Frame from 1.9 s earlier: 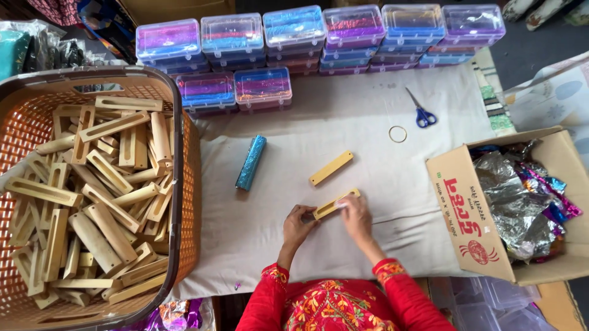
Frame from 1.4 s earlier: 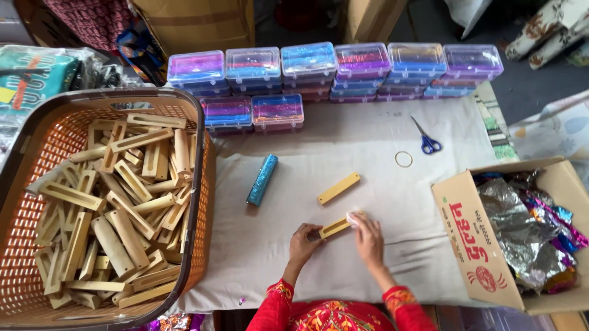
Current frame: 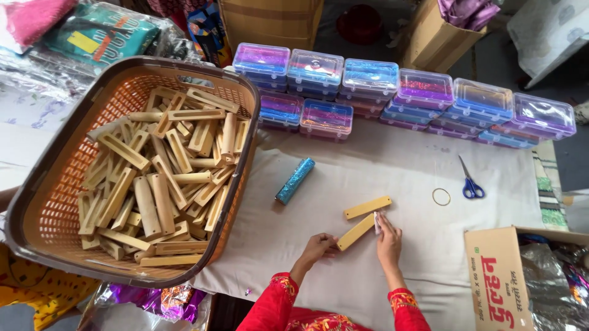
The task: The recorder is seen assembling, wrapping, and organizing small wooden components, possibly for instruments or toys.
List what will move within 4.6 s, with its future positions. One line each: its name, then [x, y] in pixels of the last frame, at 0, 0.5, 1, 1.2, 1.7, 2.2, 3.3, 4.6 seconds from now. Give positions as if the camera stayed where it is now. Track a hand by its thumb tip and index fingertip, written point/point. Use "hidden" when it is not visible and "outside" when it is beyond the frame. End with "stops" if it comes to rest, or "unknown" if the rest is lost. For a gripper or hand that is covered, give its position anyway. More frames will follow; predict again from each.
slotted wooden block: [357, 232] [356, 232] [373, 235] [443, 233] [426, 239] stops
slotted wooden block: [367, 207] [367, 207] [367, 207] [367, 207] [367, 207] [360, 207] [351, 230] [364, 231]
small pale pink cloth: [377, 222] [381, 229] [375, 238] [444, 243] [400, 250] [397, 251] [370, 221] [348, 235]
left hand: [336, 237]/[337, 240] [328, 253]/[332, 248] [279, 261]/[282, 255] [287, 263]/[289, 257] [328, 250]/[333, 241] [347, 224]/[351, 222] [332, 230]/[339, 232] [339, 232]/[344, 232]
right hand: [382, 231]/[379, 213] [385, 241]/[384, 227] [380, 244]/[377, 229] [434, 242]/[449, 232] [395, 251]/[402, 237] [385, 255]/[393, 241] [373, 235]/[366, 214] [349, 242]/[347, 236]

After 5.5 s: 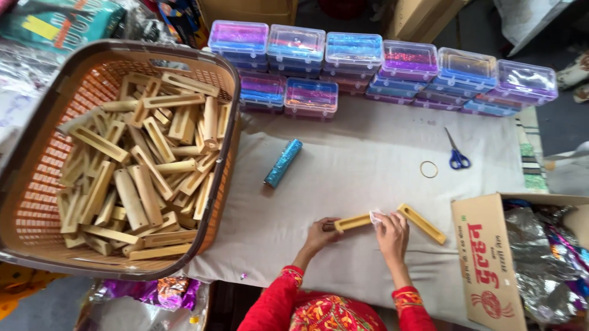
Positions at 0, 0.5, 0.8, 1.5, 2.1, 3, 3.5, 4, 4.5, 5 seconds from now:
small pale pink cloth: [376, 218] [375, 211] [358, 217] [371, 214] [357, 216] [369, 203] [364, 208] [344, 219] [382, 218] [376, 221]
left hand: [342, 233]/[341, 221] [336, 224]/[337, 228] [337, 225]/[338, 225] [328, 218]/[335, 225] [327, 219]/[334, 221] [328, 216]/[334, 220] [328, 216]/[334, 219] [329, 217]/[335, 219] [334, 219]/[336, 216] [337, 230]/[331, 218]
right hand: [379, 225]/[375, 216] [372, 219]/[368, 208] [363, 234]/[352, 223] [371, 227]/[366, 210] [361, 228]/[356, 214] [370, 219]/[362, 199] [366, 225]/[356, 206] [347, 240]/[335, 220] [382, 229]/[382, 214] [376, 225]/[377, 217]

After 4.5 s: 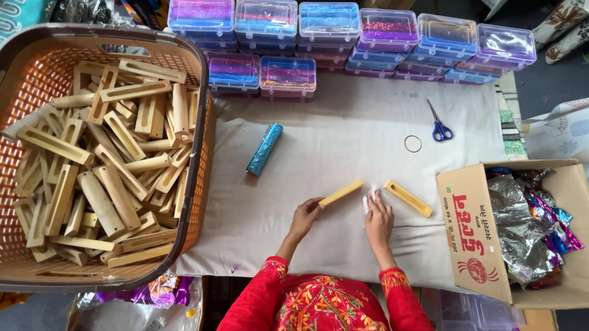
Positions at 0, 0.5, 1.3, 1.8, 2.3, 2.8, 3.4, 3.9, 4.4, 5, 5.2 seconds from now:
small pale pink cloth: [370, 198] [363, 202] [324, 212] [339, 200] [353, 190] [356, 193] [356, 187] [351, 194] [330, 208] [332, 207] [357, 188]
right hand: [371, 209]/[369, 194] [364, 207]/[364, 199] [328, 214]/[328, 209] [338, 204]/[335, 196] [355, 190]/[353, 185] [355, 192]/[356, 188] [358, 195]/[351, 181] [349, 192]/[348, 183] [328, 209]/[332, 201] [329, 205]/[333, 199] [353, 189]/[357, 184]

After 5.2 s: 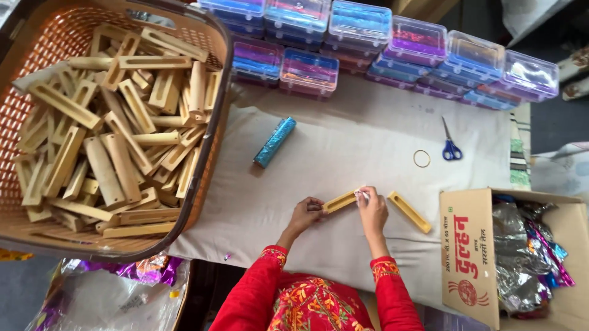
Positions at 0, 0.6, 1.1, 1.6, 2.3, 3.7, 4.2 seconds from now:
small pale pink cloth: [362, 195] [362, 195] [366, 188] [367, 193] [371, 201] [367, 201] [377, 198]
right hand: [358, 195]/[363, 191] [360, 200]/[364, 189] [367, 205]/[362, 187] [367, 208]/[364, 193] [374, 208]/[374, 196] [359, 215]/[358, 199] [373, 206]/[369, 190]

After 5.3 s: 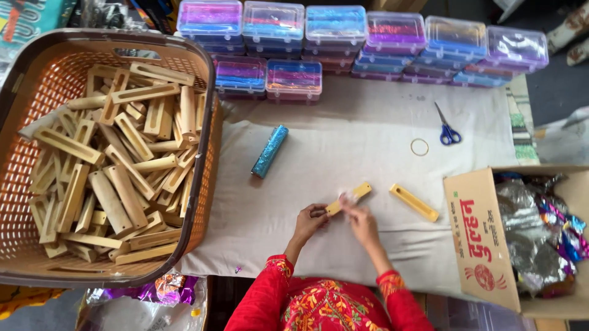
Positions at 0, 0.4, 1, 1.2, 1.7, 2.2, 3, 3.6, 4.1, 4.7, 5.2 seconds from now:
slotted wooden block: [414, 202] [414, 202] [414, 202] [414, 202] [414, 202] [414, 202] [414, 202] [414, 202] [414, 202] [410, 202] [399, 206]
small pale pink cloth: [347, 200] [348, 197] [348, 200] [337, 209] [370, 189] [334, 205] [338, 206] [348, 198] [296, 204] [230, 211] [231, 193]
left hand: [328, 215]/[327, 207] [329, 214]/[326, 206] [324, 214]/[322, 199] [327, 219]/[327, 208] [329, 219]/[330, 210] [328, 220]/[323, 196] [330, 219]/[325, 208] [325, 216]/[322, 207] [324, 213]/[329, 205] [245, 221]/[236, 204] [241, 196]/[241, 191]
right hand: [353, 217]/[343, 202] [346, 215]/[343, 199] [346, 218]/[341, 206] [343, 224]/[331, 213] [368, 198]/[365, 183] [337, 216]/[330, 203] [344, 213]/[340, 207] [351, 206]/[355, 195] [362, 203]/[363, 195] [397, 207]/[405, 196] [394, 211]/[404, 204]

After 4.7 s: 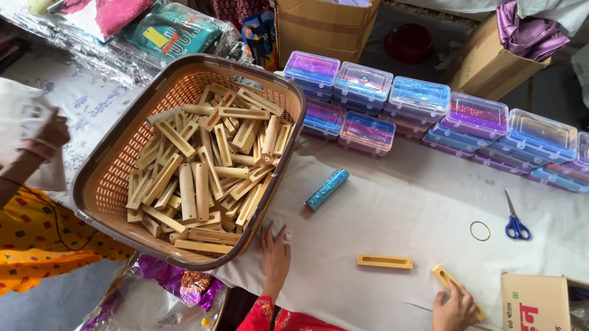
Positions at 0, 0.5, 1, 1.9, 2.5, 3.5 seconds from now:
slotted wooden block: [456, 291] [444, 291] [437, 292] [457, 298] [444, 293] [381, 259]
slotted wooden block: [385, 262] [385, 262] [385, 262] [386, 264] [376, 263] [373, 267]
small pale pink cloth: [277, 232] [282, 216] stops
left hand: [288, 245]/[286, 227] [291, 221]/[293, 217] [361, 270]/[364, 253] [362, 261]/[364, 247] [355, 258]/[359, 243] [356, 258]/[362, 245]
right hand: [440, 291]/[452, 282] [436, 293]/[449, 291] [429, 295]/[443, 291] [449, 301]/[468, 302] [441, 308]/[456, 299] [393, 273]/[392, 256]

